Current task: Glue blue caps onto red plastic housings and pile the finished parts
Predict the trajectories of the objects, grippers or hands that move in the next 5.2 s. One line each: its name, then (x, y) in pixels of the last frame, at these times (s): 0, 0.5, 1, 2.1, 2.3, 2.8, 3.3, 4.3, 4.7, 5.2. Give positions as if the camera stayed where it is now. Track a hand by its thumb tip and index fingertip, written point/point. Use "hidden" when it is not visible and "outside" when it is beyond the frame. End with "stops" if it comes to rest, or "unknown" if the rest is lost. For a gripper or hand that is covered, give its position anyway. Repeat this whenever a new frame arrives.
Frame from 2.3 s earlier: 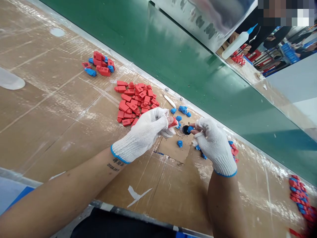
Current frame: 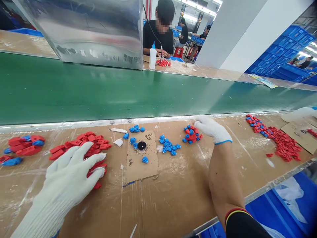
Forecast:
red plastic housing: hidden hidden hidden (101, 155) (105, 154) (110, 158) (120, 164) (169, 136) (170, 145) (171, 157)
blue plastic cap: hidden hidden (145, 137) (136, 146) (137, 146) (130, 147) (125, 161) (158, 138) (178, 152) (186, 157)
left hand: (100, 161)/(102, 159) (98, 165)/(102, 159) (106, 163)/(109, 162) (100, 145)/(104, 155) (103, 145)/(107, 153) (107, 150)/(111, 154) (110, 163)/(125, 166) (100, 158)/(112, 143) (99, 157)/(104, 146) (96, 156)/(104, 150)
right hand: (197, 125)/(196, 126) (166, 138)/(162, 141) (154, 134)/(154, 137) (146, 142)/(147, 148) (147, 142)/(147, 147) (140, 144)/(141, 147) (126, 160)/(120, 161) (174, 131)/(179, 132) (189, 115)/(186, 114) (189, 119)/(188, 121)

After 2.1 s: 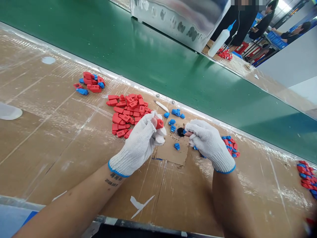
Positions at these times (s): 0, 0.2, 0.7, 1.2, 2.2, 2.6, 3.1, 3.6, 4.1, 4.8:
red plastic housing: (159, 124) (160, 124) (166, 131) (176, 143) (275, 149) (271, 161) (266, 175) (266, 175) (266, 175) hidden
blue plastic cap: (184, 132) (184, 132) (199, 133) (186, 143) (288, 150) (238, 163) (218, 168) stops
red plastic housing: hidden hidden hidden hidden hidden hidden hidden hidden (147, 119) (158, 121)
blue plastic cap: hidden hidden hidden hidden hidden hidden hidden hidden (210, 130) (187, 132)
left hand: (163, 114)/(158, 124) (162, 115)/(160, 124) (169, 123)/(166, 128) (177, 138)/(175, 146) (163, 128)/(165, 117) (142, 122)/(146, 114) (140, 120)/(144, 117) (145, 128)/(148, 127) (146, 118)/(152, 111) (164, 121)/(158, 116)
right hand: (189, 131)/(187, 137) (189, 132)/(186, 137) (197, 133)/(198, 137) (190, 144)/(184, 142) (296, 148)/(270, 147) (250, 127)/(243, 124) (249, 132)/(242, 134) (207, 144)/(202, 143) (211, 136)/(211, 137) (194, 133)/(192, 138)

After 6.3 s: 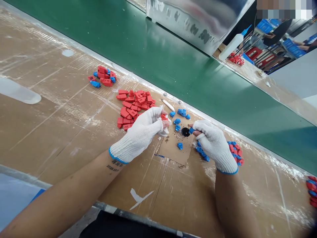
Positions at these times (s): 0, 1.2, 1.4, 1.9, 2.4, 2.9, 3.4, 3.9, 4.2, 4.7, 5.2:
red plastic housing: (164, 119) (178, 139) (183, 143) (185, 147) (182, 146) (182, 148) (215, 187) outside hidden hidden hidden
blue plastic cap: (191, 131) (213, 135) (213, 141) (202, 148) (193, 148) (192, 149) (227, 189) outside hidden hidden hidden
left hand: (174, 122)/(165, 116) (187, 140)/(171, 136) (190, 142)/(172, 141) (188, 154)/(177, 142) (186, 155)/(175, 143) (183, 153)/(179, 153) unknown
right hand: (196, 130)/(193, 135) (212, 135)/(210, 132) (212, 143)/(212, 140) (197, 151)/(199, 149) (189, 150)/(193, 150) (184, 151)/(190, 151) (241, 237)/(204, 187) outside (281, 142)/(285, 143) (247, 151)/(245, 149) (234, 157)/(236, 156)

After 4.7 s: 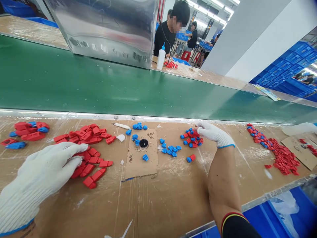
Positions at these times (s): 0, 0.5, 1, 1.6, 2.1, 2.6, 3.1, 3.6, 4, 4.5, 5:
red plastic housing: hidden hidden (104, 148) (118, 151) (118, 150) (119, 150) (120, 150) (121, 150) (128, 158) (121, 163) (122, 165)
blue plastic cap: hidden hidden hidden (145, 140) (147, 141) (146, 142) (149, 139) (148, 140) (147, 142) (132, 157) (127, 163)
right hand: (199, 131)/(198, 130) (189, 142)/(189, 140) (183, 148)/(181, 145) (149, 142)/(153, 141) (150, 144)/(153, 144) (149, 144)/(154, 143) (150, 141)/(150, 141) (149, 141)/(150, 142) (147, 145)/(146, 141) (132, 162)/(131, 156) (128, 166)/(126, 164)

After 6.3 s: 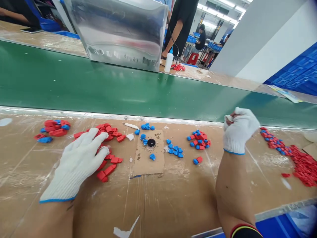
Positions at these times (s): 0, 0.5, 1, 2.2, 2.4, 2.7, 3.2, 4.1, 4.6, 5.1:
pile of red-and-blue assembled parts: (199, 140) (199, 140) (199, 141) (204, 141) (205, 142) (212, 140) (215, 145) stops
left hand: (105, 142)/(106, 137) (99, 137)/(98, 132) (115, 132)/(114, 129) unknown

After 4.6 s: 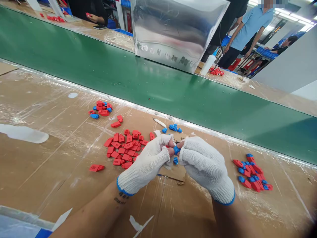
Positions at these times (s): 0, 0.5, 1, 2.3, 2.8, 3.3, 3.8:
red plastic housing: (168, 147) (167, 144) (153, 131) (153, 128) (154, 128) (161, 136) (172, 147)
blue plastic cap: (176, 150) (183, 149) (181, 146) (182, 143) (181, 145) (201, 137) (187, 146)
left hand: (179, 149)/(171, 149) (171, 144)/(167, 146) (159, 129)/(156, 128) (153, 126)/(155, 127) (152, 126)/(155, 126) (166, 139)/(160, 131) (173, 151)/(171, 144)
right hand: (180, 153)/(180, 167) (185, 151)/(194, 150) (186, 147)/(184, 145) (190, 146)/(185, 142) (188, 148)/(185, 144) (202, 141)/(218, 141) (188, 149)/(204, 153)

